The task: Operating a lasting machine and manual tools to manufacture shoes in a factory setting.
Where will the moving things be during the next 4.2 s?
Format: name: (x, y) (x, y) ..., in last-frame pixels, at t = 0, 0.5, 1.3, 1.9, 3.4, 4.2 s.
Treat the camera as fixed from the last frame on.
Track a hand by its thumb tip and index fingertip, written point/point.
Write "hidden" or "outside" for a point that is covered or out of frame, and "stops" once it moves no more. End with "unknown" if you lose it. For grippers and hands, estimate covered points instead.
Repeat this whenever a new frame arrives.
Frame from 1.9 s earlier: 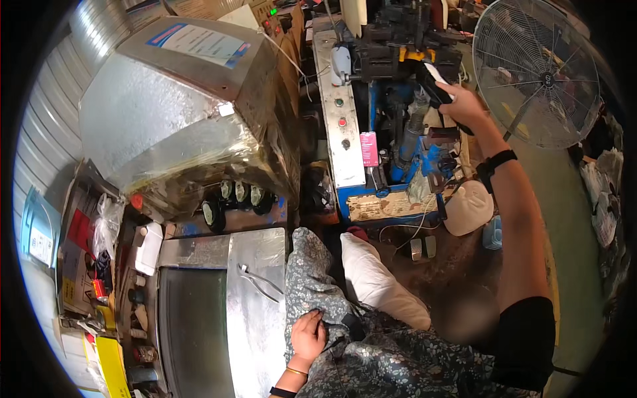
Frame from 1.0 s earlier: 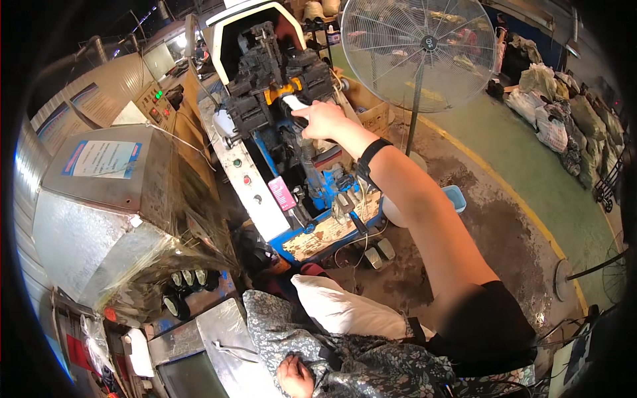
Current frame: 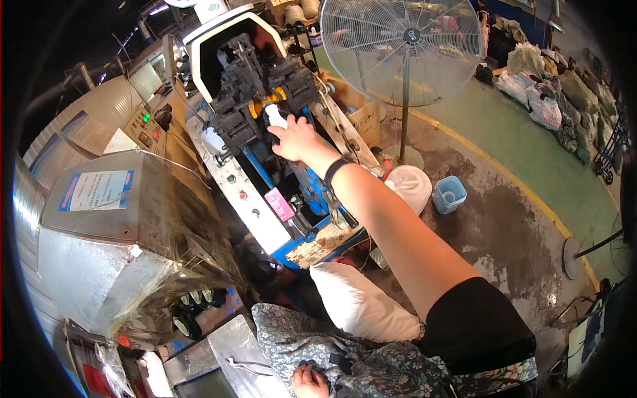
black shoe on a last with white insole: (276, 120) (268, 110) (270, 108) (267, 108) (290, 118) (321, 392)
left hand: (313, 371)/(308, 365) (314, 374)/(308, 367) (315, 372)/(308, 366) (317, 372)/(308, 366) (318, 371)/(314, 366) outside/(285, 386)
right hand: (276, 149)/(273, 129) (266, 133)/(264, 114) (264, 128)/(273, 104) (261, 123)/(272, 106) (296, 153)/(287, 123) (308, 376)/(299, 379)

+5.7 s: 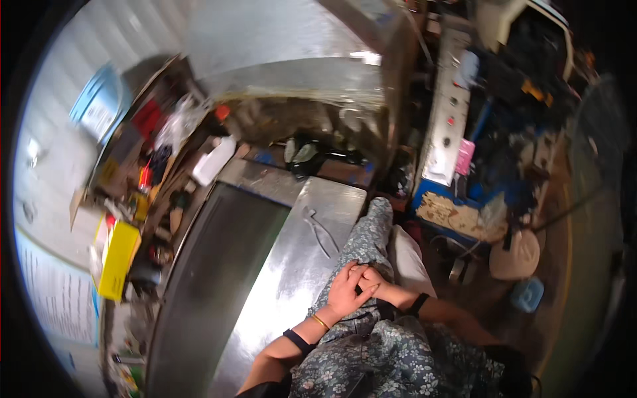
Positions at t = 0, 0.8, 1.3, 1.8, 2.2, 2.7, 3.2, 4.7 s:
left hand: (375, 289)/(366, 268) (274, 324)/(257, 311) (252, 344)/(232, 343) (294, 278)/(282, 265) (290, 278)/(280, 266) (288, 282)/(277, 270) (287, 284)/(277, 272) (278, 286)/(270, 273)
right hand: (351, 274)/(346, 273) (359, 269)/(356, 277) (362, 267)/(361, 274) (346, 271)/(345, 267) (404, 168)/(406, 106) (433, 149)/(434, 136) (432, 153)/(431, 148) (421, 145)/(419, 139)

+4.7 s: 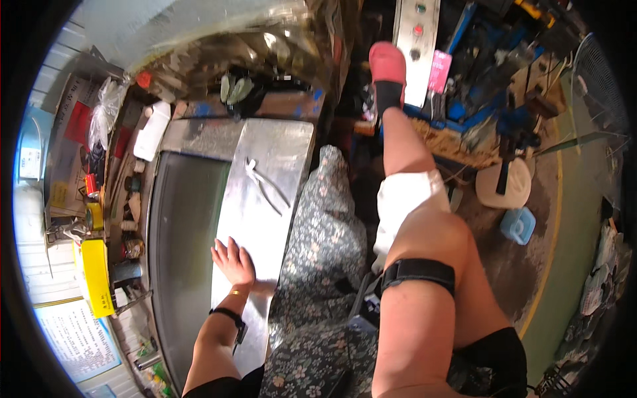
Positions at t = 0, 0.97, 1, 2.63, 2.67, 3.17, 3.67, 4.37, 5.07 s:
right hand: (383, 59)/(379, 53) (381, 81)/(385, 70) (381, 80)/(385, 70) (386, 60)/(385, 55) (388, 58)/(386, 55) (388, 58)/(387, 52) (386, 56)/(383, 51) (389, 61)/(388, 55) (385, 57)/(384, 50)

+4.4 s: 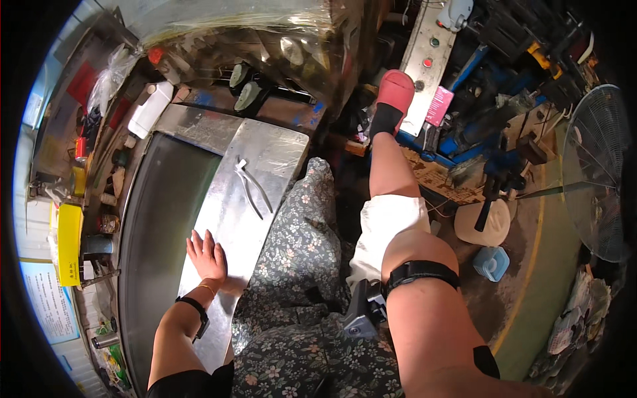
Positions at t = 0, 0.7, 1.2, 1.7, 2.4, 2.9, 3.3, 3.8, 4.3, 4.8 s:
right hand: (393, 87)/(393, 82) (391, 83)/(391, 77) (393, 83)/(393, 78) (392, 83)/(392, 80) (393, 85)/(398, 76) (385, 93)/(388, 87) (385, 94)/(387, 88) (383, 93)/(386, 88) (384, 98)/(386, 94) (380, 99)/(382, 96)

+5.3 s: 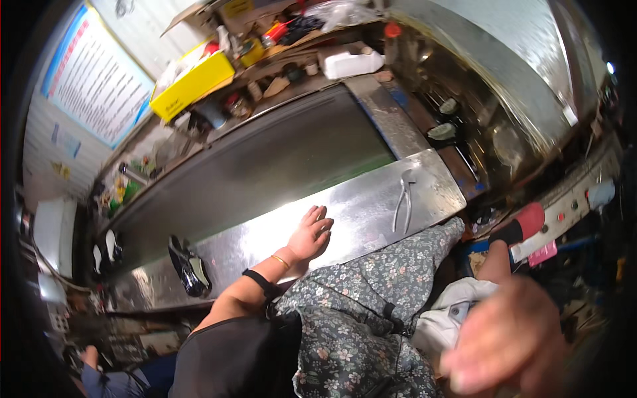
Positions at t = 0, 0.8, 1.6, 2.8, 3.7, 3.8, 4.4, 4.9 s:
black shoe on a last with white insole: (189, 268) (223, 234) (460, 321) (423, 263) (425, 276) (428, 277) (389, 301) (492, 325)
left hand: (324, 231)/(327, 216) (226, 229)/(221, 219) (458, 265)/(454, 277) (421, 260)/(425, 235) (394, 264)/(386, 250) (400, 267)/(396, 254) (393, 227)/(411, 247) (393, 276)/(397, 270)
right hand: (462, 251)/(461, 238) (388, 300)/(396, 302) (454, 301)/(466, 289) (407, 287)/(422, 273) (407, 278)/(428, 268) (411, 280)/(434, 270) (424, 274)/(422, 261) (474, 344)/(503, 320)

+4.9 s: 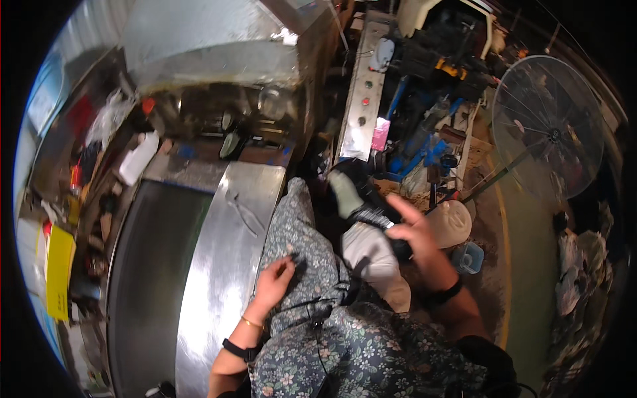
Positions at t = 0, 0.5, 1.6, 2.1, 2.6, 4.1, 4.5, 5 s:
black shoe on a last with white insole: (366, 206) (463, 85) (444, 78) (440, 90) stops
black shoe on a last with white insole: (159, 391) (159, 391) (159, 391) (162, 383) (159, 330) (292, 238) (292, 251) (295, 253)
left hand: (291, 266)/(291, 260) (279, 263)/(282, 260) (235, 277)/(239, 278) (151, 376)/(164, 379) (151, 345)/(158, 338) (286, 224)/(269, 204) (291, 237)/(285, 222) (268, 226)/(280, 225)
right hand: (391, 231)/(391, 196) (460, 115)/(464, 94) (446, 96)/(451, 84) (404, 161)/(402, 153) (365, 219)/(362, 210) (307, 241)/(313, 244) (300, 239)/(306, 250) (301, 245)/(302, 232)

